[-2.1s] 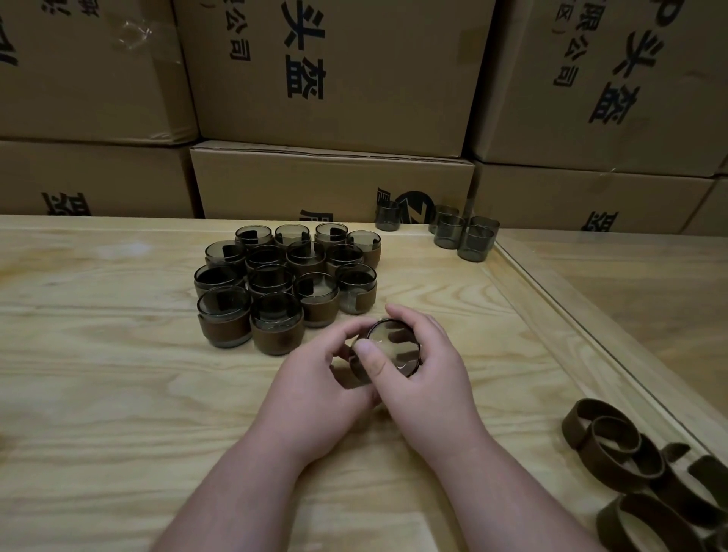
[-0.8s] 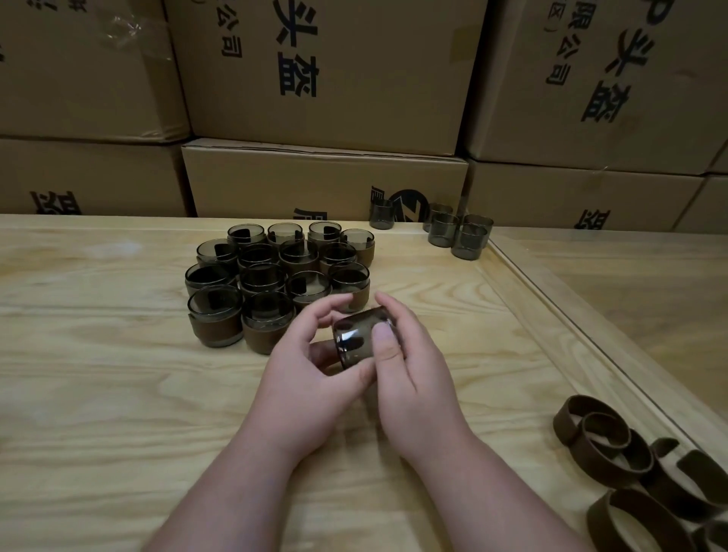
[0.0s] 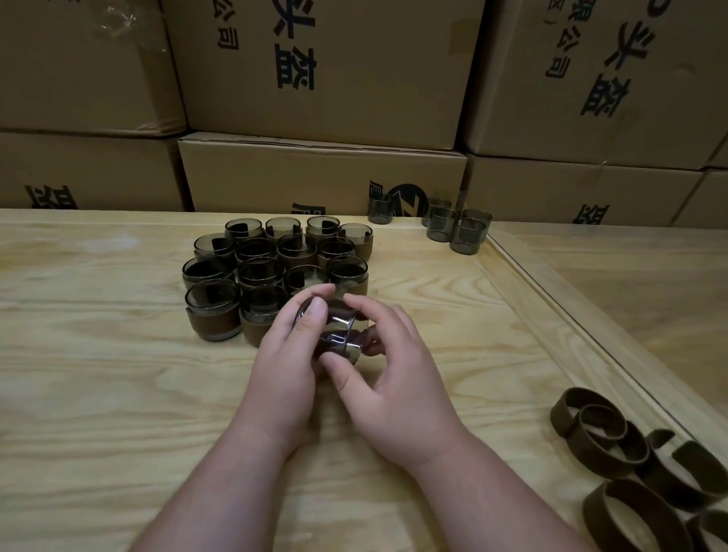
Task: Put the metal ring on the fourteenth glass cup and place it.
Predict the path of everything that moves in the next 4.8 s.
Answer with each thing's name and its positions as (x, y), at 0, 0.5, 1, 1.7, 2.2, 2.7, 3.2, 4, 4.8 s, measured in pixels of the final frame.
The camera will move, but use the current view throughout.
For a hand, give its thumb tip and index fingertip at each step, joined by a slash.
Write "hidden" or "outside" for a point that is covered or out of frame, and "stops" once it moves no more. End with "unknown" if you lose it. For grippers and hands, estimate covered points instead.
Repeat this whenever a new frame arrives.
smoky glass cup: (334, 330) (369, 297) (380, 348) (384, 353) (388, 363) (387, 364) (385, 367) stops
brown metal split ring: (587, 417) (587, 417) (587, 417) (554, 389) (500, 366) (457, 348) (419, 314) (373, 322) (381, 325)
brown metal split ring: (607, 442) (607, 442) (607, 442) (587, 425) (526, 380) (510, 376) (491, 371) stops
left hand: (323, 305)/(338, 288) (346, 311)/(338, 289) (396, 367)/(372, 301) (397, 373)/(381, 310) (405, 391)/(397, 317) (407, 393)/(396, 316) (412, 378)/(386, 297) (387, 351)/(366, 314) (388, 350)/(366, 301)
right hand: (327, 357)/(341, 300) (355, 329)/(385, 287) (425, 313)/(458, 276) (433, 330)/(480, 306) (448, 354)/(454, 315) (435, 349)/(467, 343) (417, 312)/(433, 273) (389, 330)/(390, 297) (391, 338)/(398, 308)

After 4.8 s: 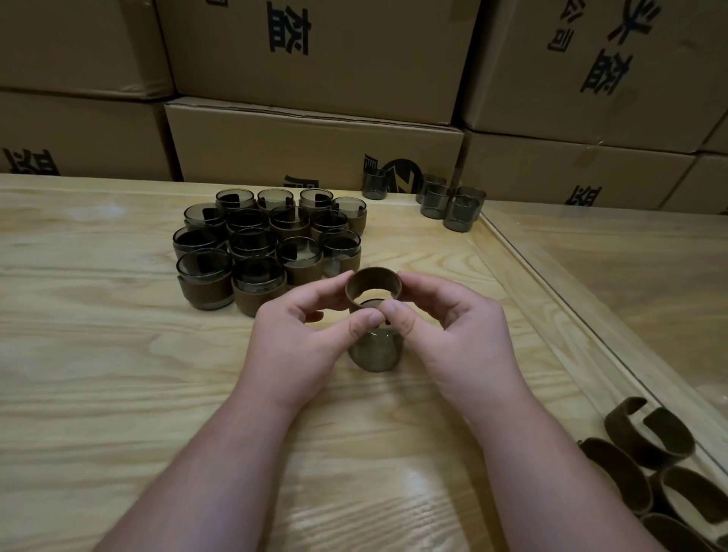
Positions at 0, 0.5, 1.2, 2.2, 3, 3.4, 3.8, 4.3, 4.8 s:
smoky glass cup: (375, 338) (375, 338) (378, 334) (375, 321) (368, 297) (370, 300) (372, 311) (373, 314) (328, 284)
brown metal split ring: (373, 291) (375, 301) (380, 313) (375, 320) (368, 286) (370, 291) (372, 315) (373, 324) (328, 292)
left hand: (379, 317)/(359, 271) (375, 325)/(367, 281) (373, 333)/(374, 296) (369, 334)/(368, 294) (355, 318)/(356, 273) (360, 321)/(357, 277) (355, 316)/(357, 275) (325, 283)/(340, 315) (365, 313)/(377, 325)
right hand: (382, 306)/(390, 277) (386, 319)/(386, 290) (396, 318)/(390, 298) (408, 308)/(390, 289) (381, 323)/(386, 285) (376, 302)/(395, 272) (355, 324)/(382, 284) (352, 332)/(380, 279) (384, 315)/(376, 280)

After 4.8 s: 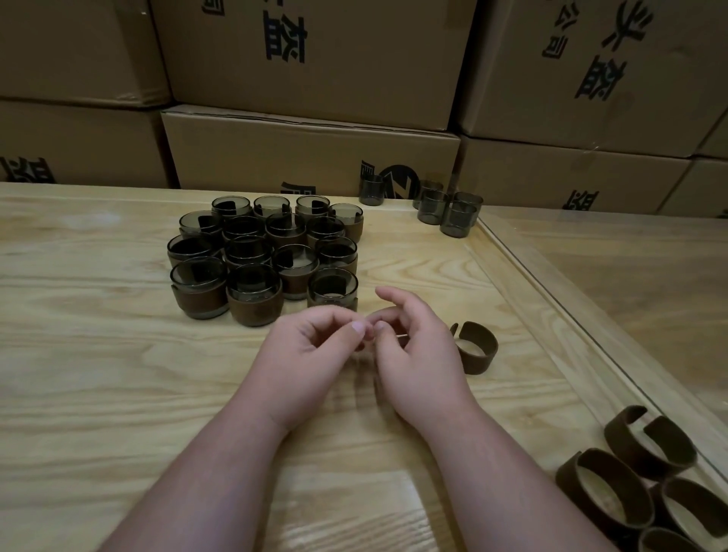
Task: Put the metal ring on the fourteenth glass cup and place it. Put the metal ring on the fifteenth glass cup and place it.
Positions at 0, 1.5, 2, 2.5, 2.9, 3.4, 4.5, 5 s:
smoky glass cup: (371, 191) (371, 191) (379, 197) (387, 202) (393, 206) (397, 253) (350, 306) (349, 307)
smoky glass cup: (431, 207) (431, 207) (431, 207) (429, 208) (428, 209) (441, 258) (409, 286) (409, 286)
left hand: (361, 322)/(372, 334) (362, 332)/(374, 311) unknown
right hand: (380, 324)/(372, 288) (377, 232)/(393, 201) unknown

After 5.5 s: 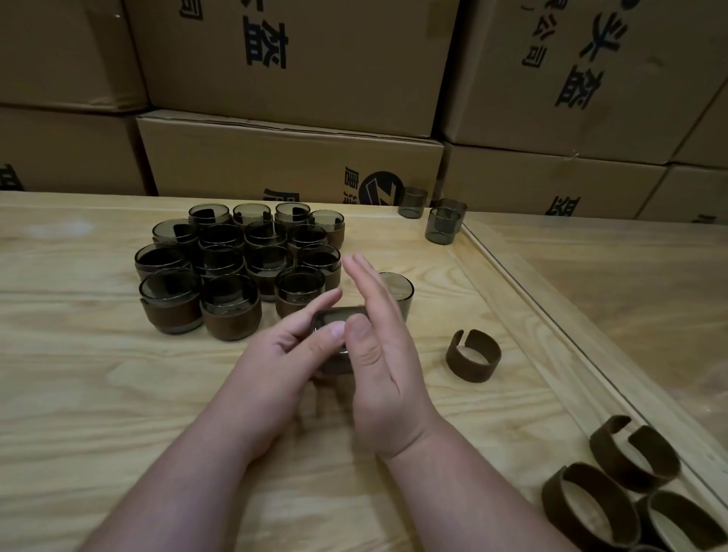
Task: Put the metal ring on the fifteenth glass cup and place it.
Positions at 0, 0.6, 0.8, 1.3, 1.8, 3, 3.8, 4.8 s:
smoky glass cup: (341, 339) (314, 341) (300, 337) (321, 365) (332, 359) (333, 377) (333, 377) (343, 362)
brown metal split ring: (473, 355) (473, 355) (473, 355) (481, 354) hidden (343, 341) (340, 322) (346, 328)
left hand: (347, 327)/(346, 287) (292, 322)/(333, 293) (283, 290)/(308, 304) (342, 339)/(347, 327) (386, 381)/(367, 307) (295, 301)/(316, 319) (334, 330)/(327, 287) (335, 348)/(331, 308)
right hand: (352, 304)/(343, 254) (374, 300)/(359, 280) (374, 310)/(378, 289) (400, 323)/(420, 297) (411, 333)/(448, 308) (323, 368)/(321, 351) (331, 351)/(362, 292) (353, 354)/(356, 315)

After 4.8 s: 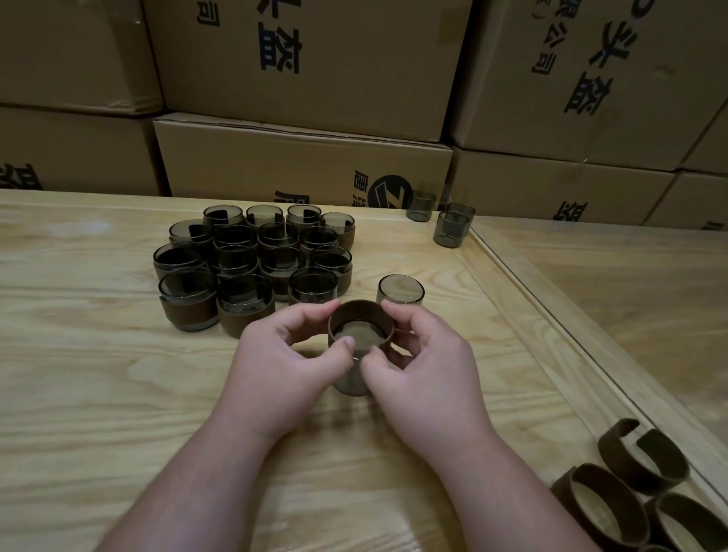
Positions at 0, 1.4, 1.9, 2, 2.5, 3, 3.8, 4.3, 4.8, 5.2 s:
smoky glass cup: (358, 361) (366, 314) (360, 309) (360, 309) (359, 307) (360, 305) (359, 342) (279, 322) (272, 320) (272, 320)
smoky glass cup: (400, 299) (400, 299) (400, 299) (400, 299) (400, 299) (400, 299) (400, 299) (400, 299) (398, 299) (403, 318)
brown metal split ring: (361, 328) (366, 308) (360, 303) (360, 304) (359, 302) (360, 302) (359, 354) (280, 332) (271, 331) (271, 331)
left hand: (350, 347)/(346, 308) (349, 334)/(337, 291) (334, 321)/(335, 292) (334, 322)/(335, 292) (336, 321)/(336, 290) (343, 319)/(334, 291) (367, 322)/(308, 380) (364, 337)/(362, 375) (340, 327)/(346, 337) (370, 355)/(360, 302)
right hand: (367, 354)/(371, 315) (385, 309)/(368, 299) (379, 318)/(366, 296) (379, 317)/(363, 297) (379, 319)/(357, 296) (380, 318)/(359, 308) (375, 331)/(385, 370) (372, 323)/(351, 331) (391, 325)/(395, 283) (408, 310)/(405, 312)

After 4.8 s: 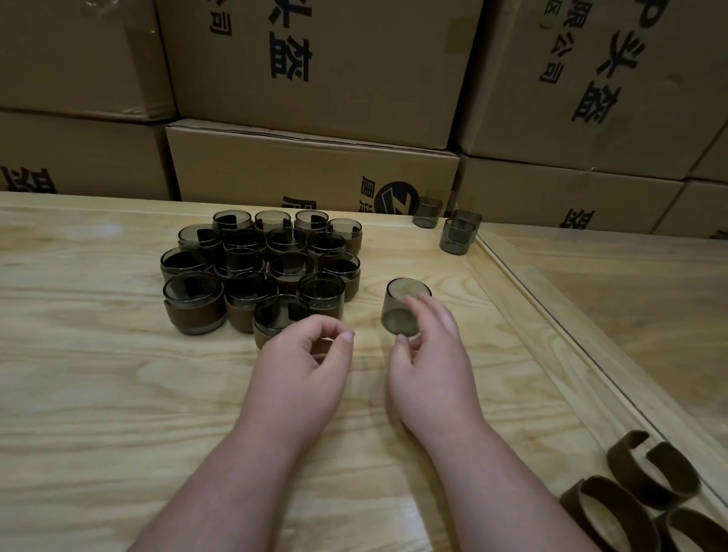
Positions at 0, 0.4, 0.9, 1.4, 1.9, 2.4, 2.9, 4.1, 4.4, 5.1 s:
smoky glass cup: (405, 306) (410, 325) (367, 326) (373, 334) (383, 350) (359, 323) (384, 349) (403, 360) (389, 369) (392, 365)
left hand: (347, 334)/(353, 344) (377, 362)/(367, 308) (397, 368)/(366, 293) (388, 378)/(377, 304) (399, 397)/(395, 316) (386, 358)/(362, 296) (407, 397)/(394, 314) (390, 361)/(398, 354) (374, 338)/(374, 403) (385, 348)/(390, 385)
right hand: (397, 332)/(402, 290) (415, 317)/(412, 319) (398, 323)/(375, 326) (344, 356)/(366, 303) (407, 306)/(393, 323) (366, 339)/(369, 306) (410, 304)/(389, 323) (446, 312)/(432, 260) (426, 316)/(416, 256) (420, 319)/(419, 260)

